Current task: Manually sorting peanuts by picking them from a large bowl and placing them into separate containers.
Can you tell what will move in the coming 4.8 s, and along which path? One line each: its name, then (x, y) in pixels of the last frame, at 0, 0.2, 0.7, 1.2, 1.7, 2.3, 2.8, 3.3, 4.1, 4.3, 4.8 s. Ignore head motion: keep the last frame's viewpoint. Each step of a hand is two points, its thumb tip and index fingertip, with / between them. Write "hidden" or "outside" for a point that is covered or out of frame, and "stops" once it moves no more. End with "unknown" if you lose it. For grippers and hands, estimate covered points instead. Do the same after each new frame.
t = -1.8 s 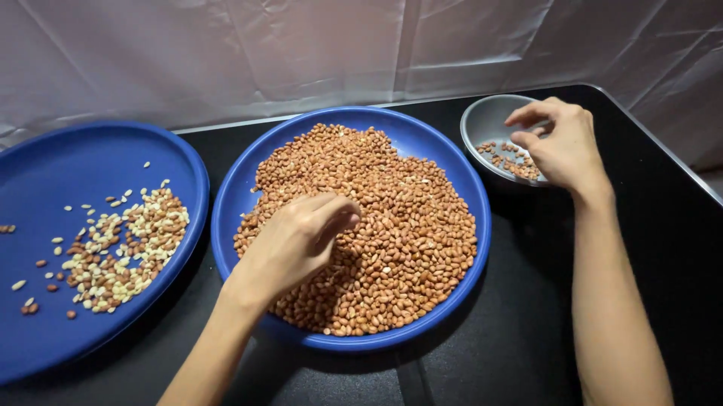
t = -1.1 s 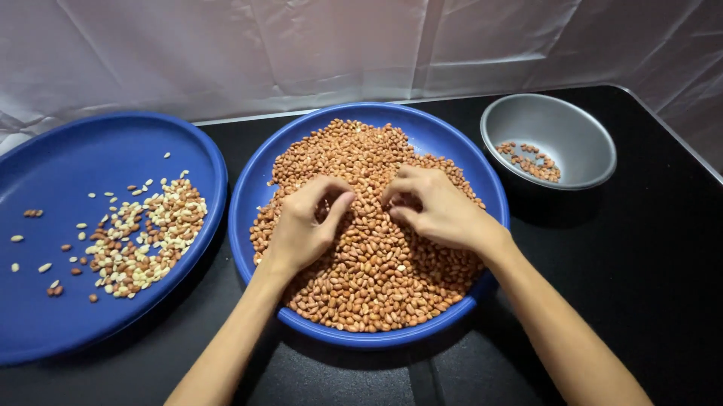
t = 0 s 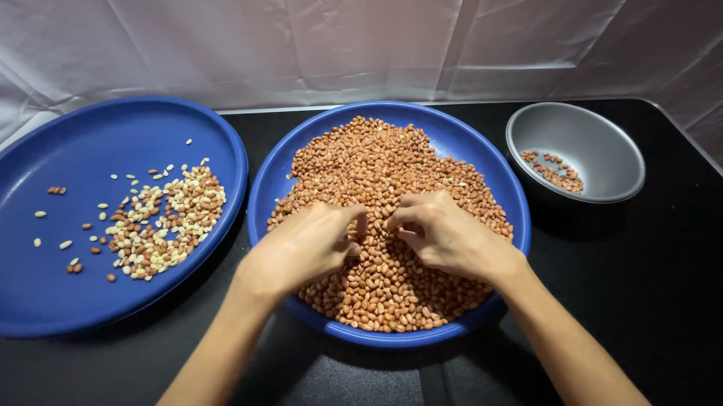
left hand: (350, 251)/(366, 221) (346, 257)/(371, 223) (349, 255)/(378, 217) (352, 275)/(373, 228) (363, 272)/(384, 216) (366, 241)/(384, 203) (385, 219)/(391, 212) (388, 226)/(399, 213) (411, 186)/(401, 179) (392, 202)/(385, 194) (262, 178)/(249, 168)
right hand: (402, 234)/(386, 236) (403, 233)/(382, 233) (399, 231)/(386, 243) (398, 233)/(391, 240) (403, 231)/(393, 234) (413, 222)/(408, 208) (403, 213)/(402, 200) (397, 214)/(412, 209) (422, 178)/(426, 181) (415, 188)/(420, 189) (415, 195)/(417, 191)

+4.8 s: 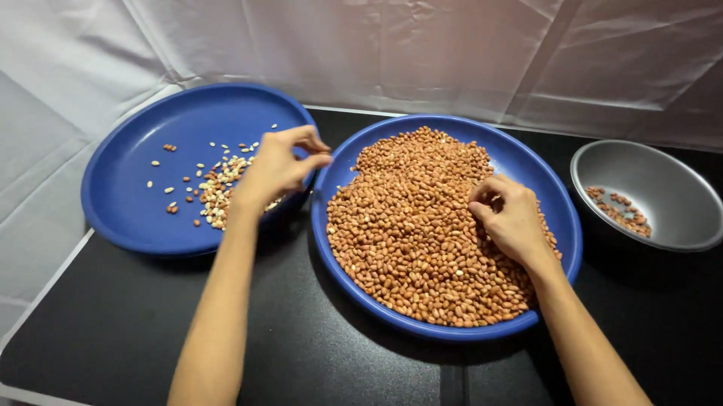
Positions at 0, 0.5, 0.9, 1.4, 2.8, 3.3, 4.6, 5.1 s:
left hand: (336, 164)/(327, 154) (333, 170)/(334, 155) (372, 198)/(378, 184) (404, 211)/(404, 199) (443, 230)/(458, 214) (433, 236)/(452, 216) (445, 228)/(473, 194) (451, 255)/(473, 237)
right hand: (467, 206)/(470, 203) (432, 223)/(431, 212) (392, 266)/(381, 257) (448, 214)/(442, 220) (480, 218)/(470, 222) (484, 225)/(481, 223) (476, 232)/(479, 226) (496, 234)/(479, 229)

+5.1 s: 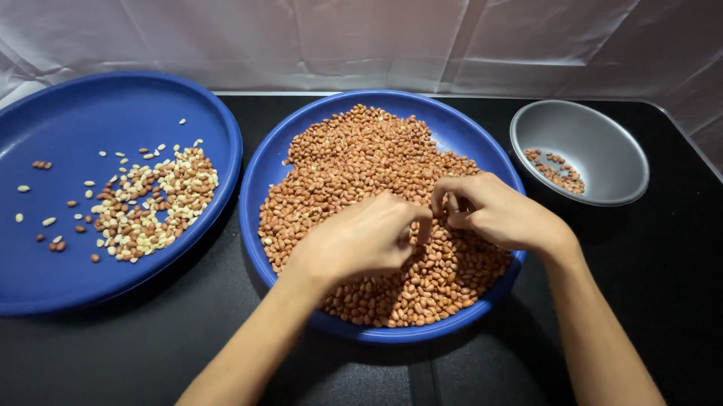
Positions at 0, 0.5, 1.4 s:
left hand: (406, 250)/(426, 226) (405, 256)/(424, 232) (397, 268)/(415, 240)
right hand: (449, 218)/(431, 214) (456, 233)/(448, 227) (483, 233)/(482, 235)

